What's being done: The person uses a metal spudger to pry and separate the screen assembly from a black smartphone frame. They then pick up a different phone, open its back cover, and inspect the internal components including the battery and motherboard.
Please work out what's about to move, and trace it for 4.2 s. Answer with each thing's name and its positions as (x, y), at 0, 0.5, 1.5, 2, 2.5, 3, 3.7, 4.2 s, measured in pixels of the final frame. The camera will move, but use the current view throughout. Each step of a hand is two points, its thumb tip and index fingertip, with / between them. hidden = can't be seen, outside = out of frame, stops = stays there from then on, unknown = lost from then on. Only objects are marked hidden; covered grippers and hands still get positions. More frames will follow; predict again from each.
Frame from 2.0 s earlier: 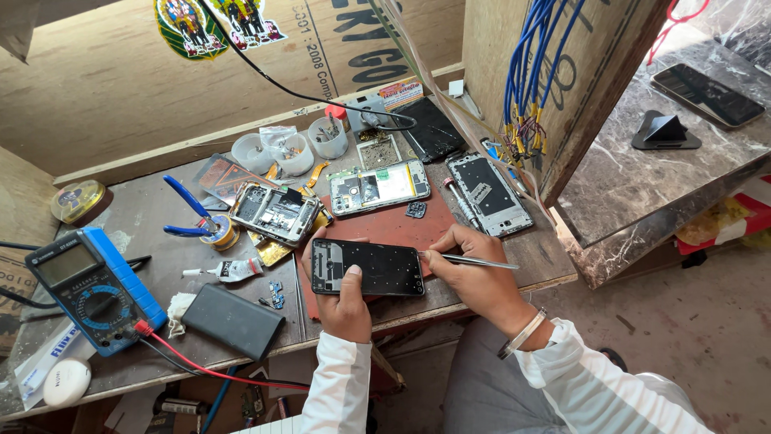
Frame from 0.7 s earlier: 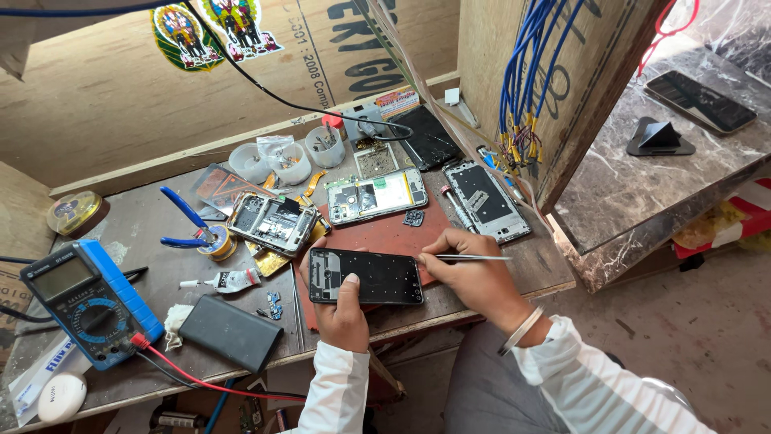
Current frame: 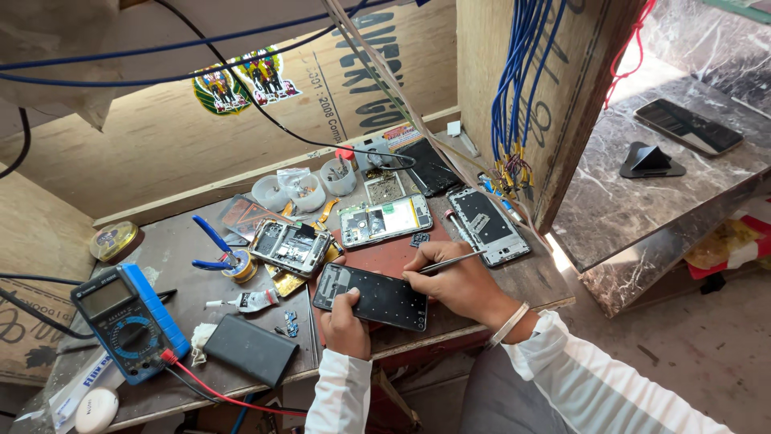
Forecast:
metal spudger (tweezers): (448, 262) (483, 248) (472, 297) (481, 291) (474, 303) (480, 297) (464, 318) (495, 302)
right hand: (409, 276)/(412, 276) (438, 240)/(439, 238) (426, 286)/(440, 286) (439, 282)/(449, 274) (433, 288)/(448, 282) (436, 282)/(452, 275) (431, 283)/(452, 290) (458, 273)/(474, 279)

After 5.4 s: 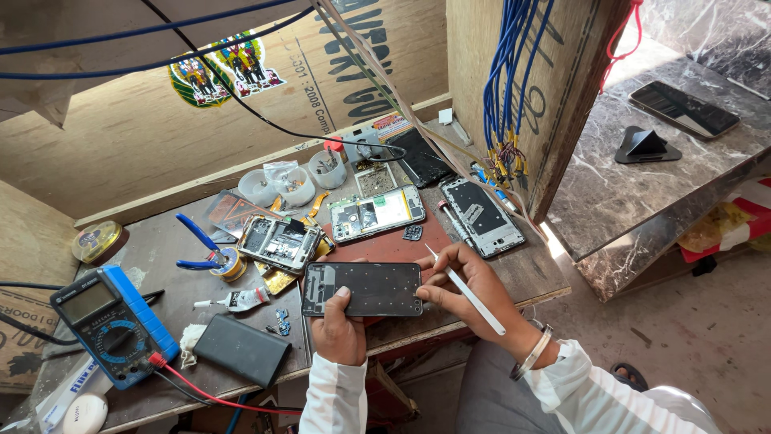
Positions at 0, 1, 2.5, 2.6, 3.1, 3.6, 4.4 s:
black smartphone frame: (363, 289) (364, 288) (343, 275) (343, 274) (364, 281) (402, 279) (485, 344)
metal spudger (tweezers): (466, 291) (481, 286) (435, 261) (426, 268) (431, 263) stops
left hand: (343, 293)/(324, 261) (342, 292)/(327, 266) (273, 297)/(303, 261) (279, 293)/(302, 257) (297, 290)/(312, 261) (331, 293)/(345, 260) (462, 330)/(469, 297)
right hand: (424, 292)/(437, 271) (440, 270)/(457, 262) (440, 277)/(444, 269) (435, 279)/(438, 269) (434, 270)/(433, 249) (453, 274)/(448, 254) (517, 279)/(486, 276)

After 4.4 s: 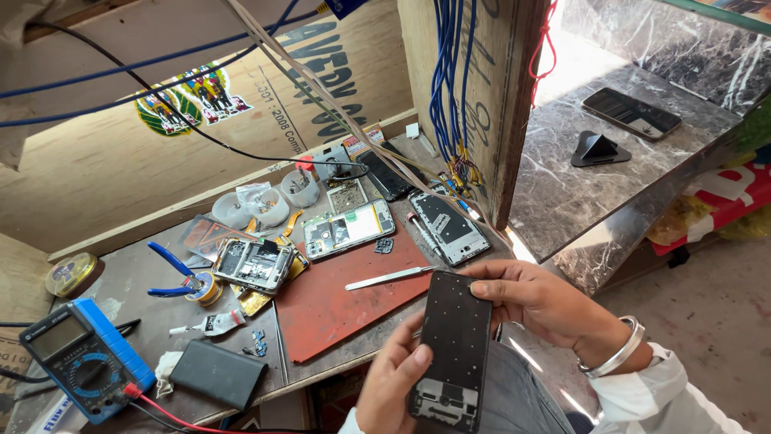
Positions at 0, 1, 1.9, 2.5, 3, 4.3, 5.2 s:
black smartphone frame: (453, 350) (438, 349) (420, 324) (448, 322) (457, 328) (498, 349) (658, 371)
left hand: (427, 338)/(439, 305) (394, 343)/(426, 313) (379, 336)/(410, 310) (402, 322)/(450, 291) (408, 326)/(454, 290) (448, 330)/(482, 311) (602, 329)/(648, 330)
right hand: (479, 285)/(453, 283) (436, 376)/(407, 288) outside/(413, 380) outside (568, 360)/(557, 345) (523, 381)/(501, 328) (703, 406)/(688, 335)

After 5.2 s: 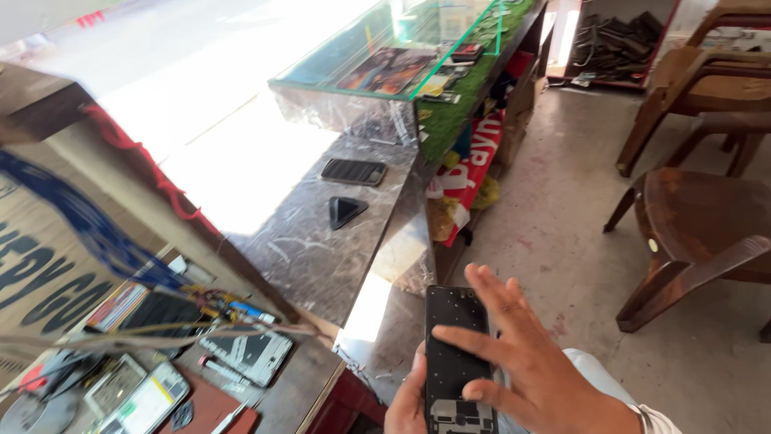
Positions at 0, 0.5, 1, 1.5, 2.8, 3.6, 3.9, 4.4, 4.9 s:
black smartphone frame: (461, 359) (445, 139) (404, 27) (400, 37) (401, 17) (274, 432) outside outside outside
white and orange screen package: hidden hidden (385, 71) (385, 71) (484, 156) (369, 341) (230, 433) outside outside
left hand: (413, 354)/(441, 331) (410, 130)/(453, 115) (416, 17)/(389, 12) (421, 41)/(389, 39) (427, 26)/(390, 12) (344, 406)/(276, 405) outside outside outside
right hand: (469, 387)/(441, 333) (588, 234)/(575, 227) (528, 133)/(525, 130) (407, 57)/(416, 49) (501, 172)/(501, 169) (397, 365)/(394, 341) outside/(279, 424) outside/(196, 421) outside

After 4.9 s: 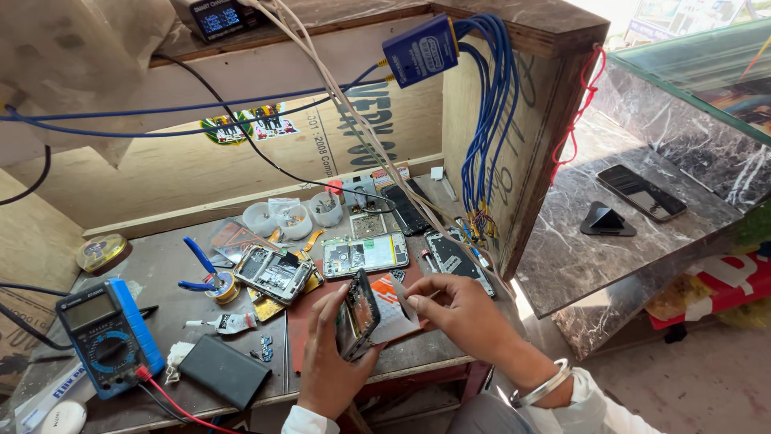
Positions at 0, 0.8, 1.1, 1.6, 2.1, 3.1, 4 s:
black smartphone frame: (358, 316) (358, 316) (359, 316) (305, 297) (375, 331) (391, 309) (415, 351)
white and orange screen package: (388, 311) (390, 311) (388, 317) (350, 329) stops
black replacement screen with printed film: (404, 298) (424, 292) (432, 303) (473, 341) (471, 332) (444, 353) (446, 356)
left hand: (379, 347)/(344, 286) (368, 360)/(345, 284) (368, 360)/(348, 287) (350, 327)/(291, 269) (334, 325)/(403, 301) (387, 343)/(403, 305) (395, 352)/(430, 312)
right hand: (412, 301)/(406, 300) (441, 279)/(436, 277) (440, 295)/(433, 283) (494, 367)/(465, 326) (469, 389)/(475, 333) (454, 414)/(456, 350) (462, 408)/(454, 345)

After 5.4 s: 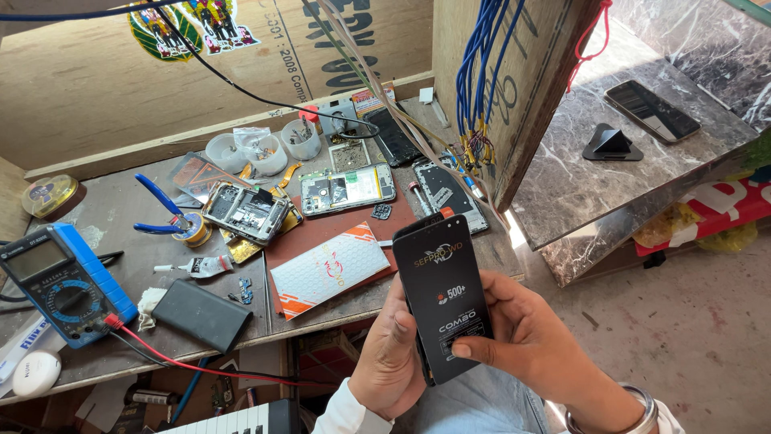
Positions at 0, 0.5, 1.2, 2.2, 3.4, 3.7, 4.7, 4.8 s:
black smartphone frame: (419, 295) (417, 295) (436, 311) (436, 305) (409, 306) (413, 309) stops
left hand: (398, 312)/(438, 260) (396, 318)/(440, 267) (399, 328)/(465, 280) (444, 312)/(439, 268) (408, 308)/(424, 273) (421, 314)/(421, 269) (443, 330)/(420, 277) (441, 329)/(416, 277)
right hand: (460, 348)/(451, 285) (459, 352)/(449, 280) (455, 365)/(466, 271) (448, 370)/(445, 302) (499, 331)/(482, 332) (494, 342)/(482, 336) (488, 343)/(491, 339) (484, 339)/(485, 337)

